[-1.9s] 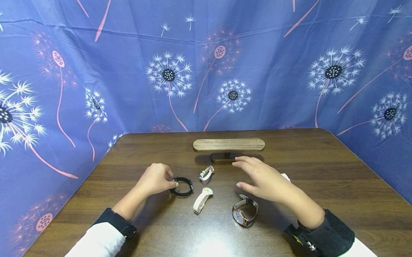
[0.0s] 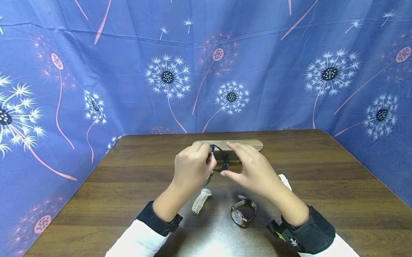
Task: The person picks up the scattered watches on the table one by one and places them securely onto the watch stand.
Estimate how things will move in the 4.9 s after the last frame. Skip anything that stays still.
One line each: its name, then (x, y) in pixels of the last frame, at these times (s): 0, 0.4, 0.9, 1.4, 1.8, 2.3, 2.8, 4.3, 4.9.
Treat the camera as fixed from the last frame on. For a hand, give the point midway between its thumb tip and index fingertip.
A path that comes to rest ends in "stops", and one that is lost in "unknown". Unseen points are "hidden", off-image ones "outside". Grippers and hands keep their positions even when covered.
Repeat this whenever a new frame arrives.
black watch: (218, 158) (229, 159) (232, 158) (229, 152) (226, 156) (217, 153) (192, 146) (188, 146) (196, 147)
left hand: (211, 155) (222, 158) (226, 158) (231, 155) (231, 161) (221, 156) (195, 147) (191, 147) (199, 149)
right hand: (228, 160) (230, 158) (232, 158) (239, 153) (233, 157) (238, 152) (257, 135) (258, 145) (256, 145)

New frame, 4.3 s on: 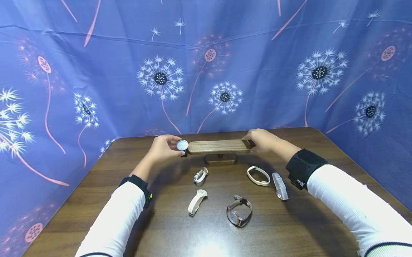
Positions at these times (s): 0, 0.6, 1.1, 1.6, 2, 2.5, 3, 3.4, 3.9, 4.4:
black watch: (183, 147) (191, 148) (192, 148) (198, 148) (204, 147) (211, 147) (214, 146) stops
left hand: (186, 148) (194, 150) (197, 149) (203, 149) (209, 148) (216, 147) (219, 147) (218, 146) (209, 148) (199, 162)
right hand: (252, 145) (250, 144) (251, 144) (251, 144) (250, 144) (251, 144) (250, 144) (251, 145) (259, 146) (277, 170)

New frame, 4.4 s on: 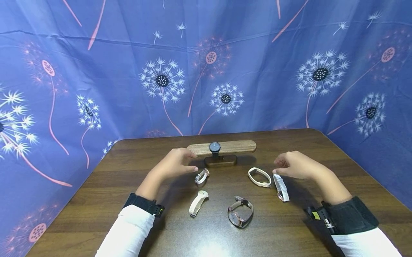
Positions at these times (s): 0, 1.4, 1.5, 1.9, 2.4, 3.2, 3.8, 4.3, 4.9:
white watch with round white dial: (281, 188) (278, 179) (274, 177) (250, 176) (238, 178) (227, 162) (229, 164) (233, 163) (258, 156)
left hand: (200, 163) (207, 169) (213, 170) (240, 184) (243, 188) (229, 159) (230, 160) (226, 158) (201, 145)
right hand: (278, 171) (279, 171) (275, 168) (251, 165) (240, 167) (236, 157) (231, 166) (236, 164) (262, 157)

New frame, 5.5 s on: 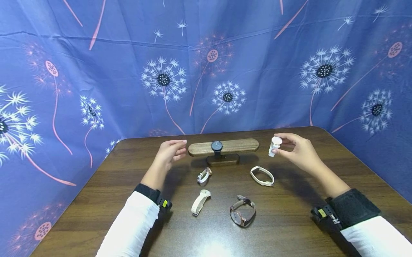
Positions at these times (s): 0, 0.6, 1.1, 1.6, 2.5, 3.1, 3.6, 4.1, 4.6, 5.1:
white watch with round white dial: (276, 145) (265, 145) (261, 147) (261, 150) (257, 144) stops
left hand: (189, 142) (194, 149) stops
right hand: (280, 144) (270, 144) (265, 145) (265, 146) (262, 140) (260, 139) (258, 138) (262, 146) stops

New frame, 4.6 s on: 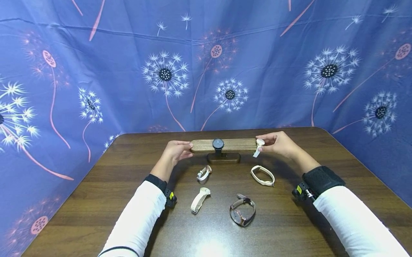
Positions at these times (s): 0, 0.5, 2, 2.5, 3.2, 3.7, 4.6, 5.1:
white watch with round white dial: (259, 146) (259, 146) (257, 145) (256, 145) (253, 145) (235, 145) (231, 145) (229, 145)
right hand: (262, 144) (262, 145) (259, 145) (258, 145) (254, 146) (236, 146) (232, 147) (230, 147)

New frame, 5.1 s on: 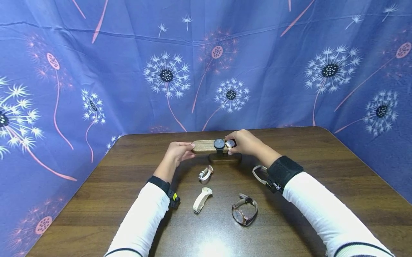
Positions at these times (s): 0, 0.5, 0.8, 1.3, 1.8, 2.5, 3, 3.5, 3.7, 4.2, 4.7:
small rose-gold watch with thin white strap: (206, 173) (206, 173) (206, 173) (206, 173) (206, 173) (208, 173) (211, 171) (227, 161) (227, 158) (228, 156) (231, 160)
left hand: (197, 146) (197, 146) (197, 145) (197, 152) (206, 174) (208, 182) (210, 177) (225, 172) (227, 169) (229, 167) (232, 163)
right hand: (231, 147) (231, 147) (239, 141) (246, 150) (253, 163) (256, 164) (256, 166) (245, 162) (239, 159) (235, 160) (236, 163)

